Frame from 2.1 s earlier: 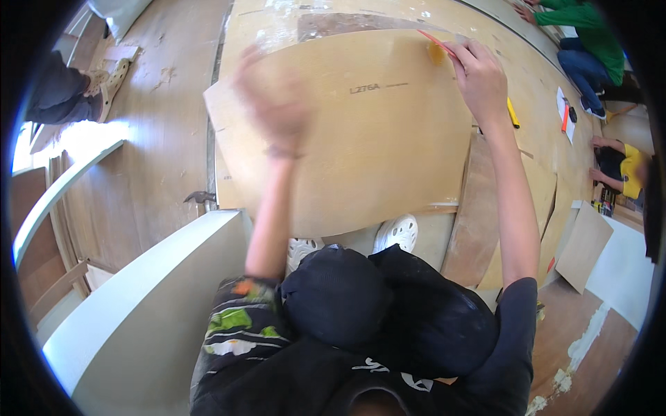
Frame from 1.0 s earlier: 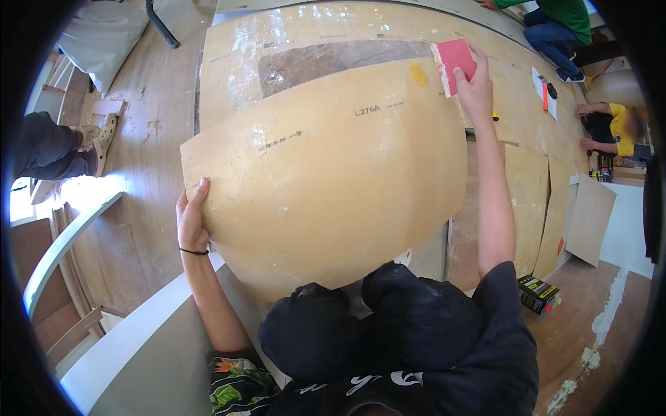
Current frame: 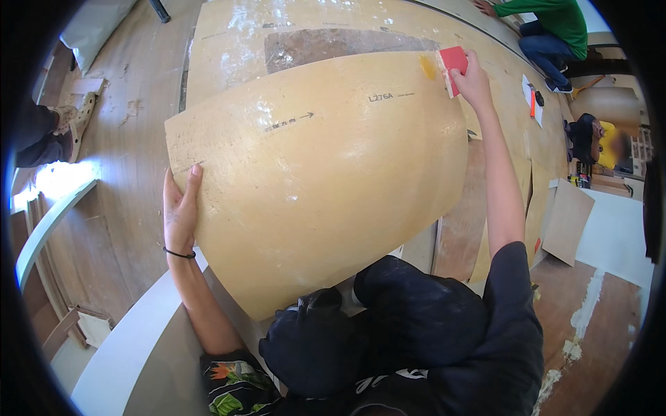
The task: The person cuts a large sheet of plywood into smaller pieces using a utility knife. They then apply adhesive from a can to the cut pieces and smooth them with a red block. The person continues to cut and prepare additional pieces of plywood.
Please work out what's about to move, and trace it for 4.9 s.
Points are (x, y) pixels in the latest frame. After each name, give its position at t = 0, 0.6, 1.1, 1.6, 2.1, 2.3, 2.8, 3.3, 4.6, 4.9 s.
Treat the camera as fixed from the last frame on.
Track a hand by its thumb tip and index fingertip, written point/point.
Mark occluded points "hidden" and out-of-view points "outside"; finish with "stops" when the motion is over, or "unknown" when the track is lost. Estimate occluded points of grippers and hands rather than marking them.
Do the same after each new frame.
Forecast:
large tan plywood sheet: (329, 168) (322, 174) (318, 172) (316, 174) (313, 175) (314, 176) (315, 177) (317, 175) (333, 178) (340, 177)
red glue spreader with crusted edge: (453, 69) (447, 61) (448, 64) (420, 59) (395, 59) (379, 59) (343, 65) (302, 75) (347, 61) (467, 63)
left hand: (197, 164)/(192, 159) (205, 166)/(193, 162) (206, 167)/(187, 164) (205, 166)/(197, 159) (211, 169)/(200, 159) (211, 171)/(204, 161) (212, 175)/(205, 163) (217, 177)/(210, 163) (248, 186)/(221, 173) (245, 185)/(225, 168)
right hand: (453, 65)/(459, 49) (444, 55)/(451, 40) (447, 58)/(453, 45) (418, 53)/(422, 38) (389, 51)/(394, 31) (374, 53)/(379, 33) (336, 60)/(342, 40) (298, 71)/(304, 57) (340, 52)/(350, 28) (465, 56)/(473, 44)

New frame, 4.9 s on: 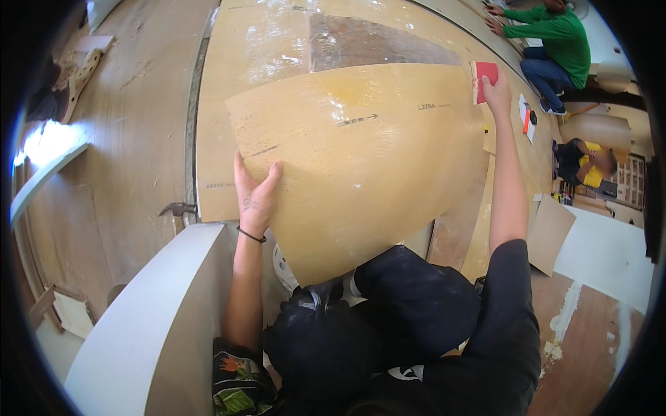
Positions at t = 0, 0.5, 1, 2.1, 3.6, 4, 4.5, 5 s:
large tan plywood sheet: (366, 166) (360, 165) (349, 168) (345, 173) (358, 166) (359, 168) stops
red glue spreader with crusted edge: (484, 81) (459, 76) (373, 78) (293, 94) (362, 91) (369, 97) (327, 111) (348, 92)
left hand: (278, 162)/(253, 143) (279, 163)/(251, 148) (287, 161)/(251, 143) (299, 168)/(264, 146) (294, 164)/(272, 146) (293, 162)/(271, 141) (271, 156)/(263, 140) (261, 154)/(266, 136)
right hand: (483, 75)/(491, 66) (458, 70)/(464, 56) (372, 75)/(374, 58) (288, 91)/(292, 79) (359, 82)/(362, 64) (365, 91)/(372, 74) (330, 100)/(334, 80) (350, 97)/(353, 82)

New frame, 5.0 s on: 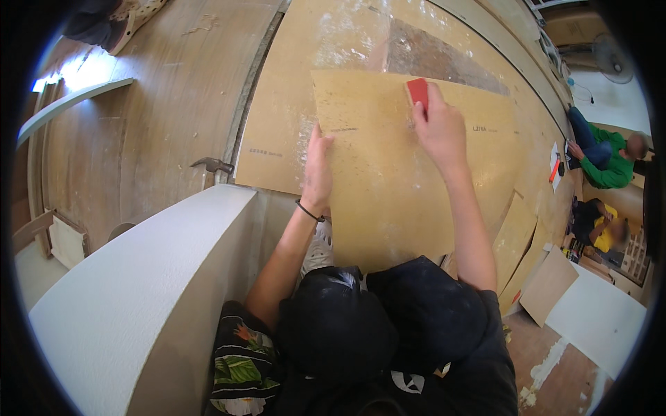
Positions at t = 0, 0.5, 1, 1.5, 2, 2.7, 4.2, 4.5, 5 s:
large tan plywood sheet: (416, 170) (408, 168) (406, 161) (409, 144) (390, 118) (393, 119) (425, 118) stops
red glue spreader with crusted edge: (417, 98) (458, 87) (512, 157) (544, 155) (530, 186) (499, 206) (470, 137) (459, 113) (459, 111)
left hand: (324, 130)/(328, 117) (328, 145)/(328, 124) (328, 146)/(315, 123) (333, 113)/(320, 88) (302, 57)/(300, 54) (259, 99)/(260, 101) (389, 157)/(390, 153) (382, 155)/(386, 155) (328, 127)/(324, 125)
right hand: (418, 103)/(423, 90) (461, 82)/(469, 72) (517, 154)/(525, 145) (549, 154)/(555, 150) (536, 186)/(539, 181) (505, 209)/(506, 197) (479, 134)/(474, 120) (470, 110)/(462, 97) (469, 110)/(462, 98)

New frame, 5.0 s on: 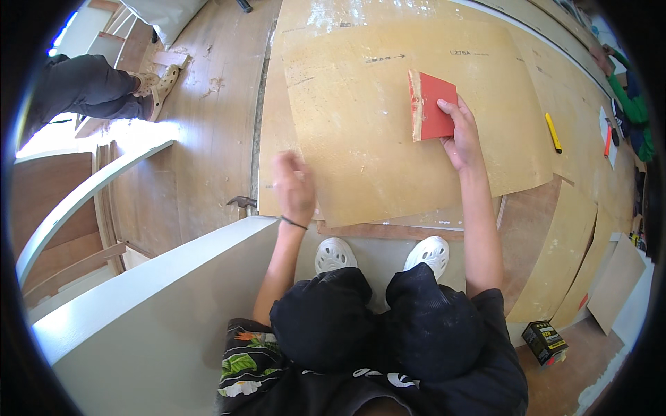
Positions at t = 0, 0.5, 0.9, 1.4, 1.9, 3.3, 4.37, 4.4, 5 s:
red glue spreader with crusted edge: (432, 105) (430, 108) (433, 106) (435, 110) (429, 112) (496, 118) (480, 315) (481, 312) (519, 390)
left hand: (299, 163)/(296, 162) (338, 189)/(340, 182) (370, 223)/(372, 178) (358, 187)/(367, 160) (358, 173)/(367, 157) (293, 178)/(292, 173) (258, 145)/(265, 145) (258, 147)/(266, 148) (286, 175)/(274, 173)
right hand: (441, 100)/(434, 89) (440, 101)/(433, 90) (440, 102)/(433, 89) (439, 104)/(433, 88) (438, 105)/(431, 90) (511, 130)/(503, 104) (472, 313)/(474, 302) (473, 312)/(476, 300) (495, 386)/(513, 384)

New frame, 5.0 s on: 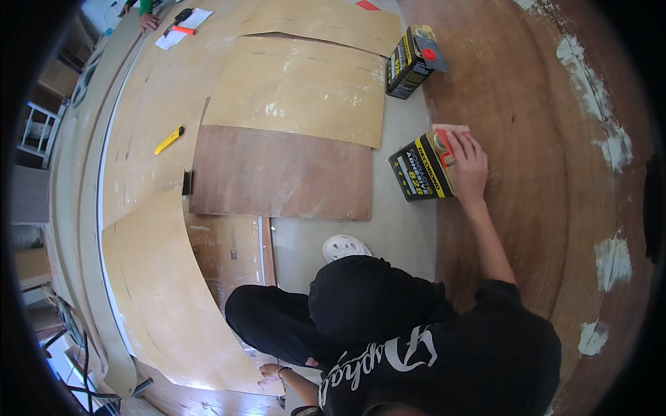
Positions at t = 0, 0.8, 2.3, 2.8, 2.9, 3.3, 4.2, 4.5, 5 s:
large tan plywood sheet: (172, 302) (172, 302) (172, 302) (172, 302) (172, 302) (186, 314) (189, 310) (181, 309) (174, 307)
red glue spreader with crusted edge: (448, 142) (450, 121) stops
black and yellow adhesive can: (427, 166) (430, 165) (433, 129) stops
left hand: (261, 367)/(262, 373) (270, 372)/(273, 373) (290, 381)/(289, 380) (243, 396)/(240, 380) (234, 396)/(231, 378) (230, 385)/(227, 379) (214, 403)/(214, 390) (214, 403)/(213, 391) (217, 410)/(216, 405)
right hand: (456, 156)/(451, 130) (443, 178)/(481, 158) (281, 268)/(278, 263) (224, 230)/(216, 238) (218, 226)/(208, 235) (193, 236)/(186, 224) (205, 215)/(197, 224) (216, 215)/(209, 223) (260, 241)/(259, 237)

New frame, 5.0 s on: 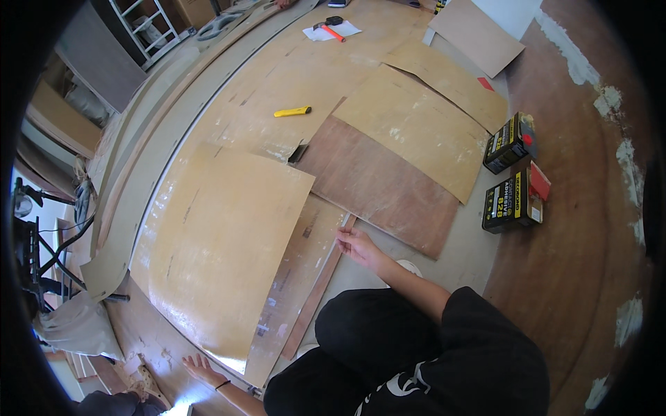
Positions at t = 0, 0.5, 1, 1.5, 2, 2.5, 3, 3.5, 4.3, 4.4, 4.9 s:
left hand: (181, 362)/(182, 358) (179, 347)/(173, 344) (204, 303)/(215, 308) (320, 269)/(321, 266) (353, 227)/(355, 224) (354, 163)/(350, 156) (388, 124)/(380, 117) (391, 100)/(388, 94) (411, 92)/(402, 87) (412, 92)/(403, 85) (414, 98)/(401, 87)
right hand: (338, 233)/(337, 230) (322, 259)/(324, 261) (326, 280)/(328, 279) (384, 240)/(385, 247) (452, 229)/(455, 231) (463, 148)/(463, 144) (460, 105)/(459, 104) (469, 96)/(470, 96) (483, 91)/(486, 91) stops

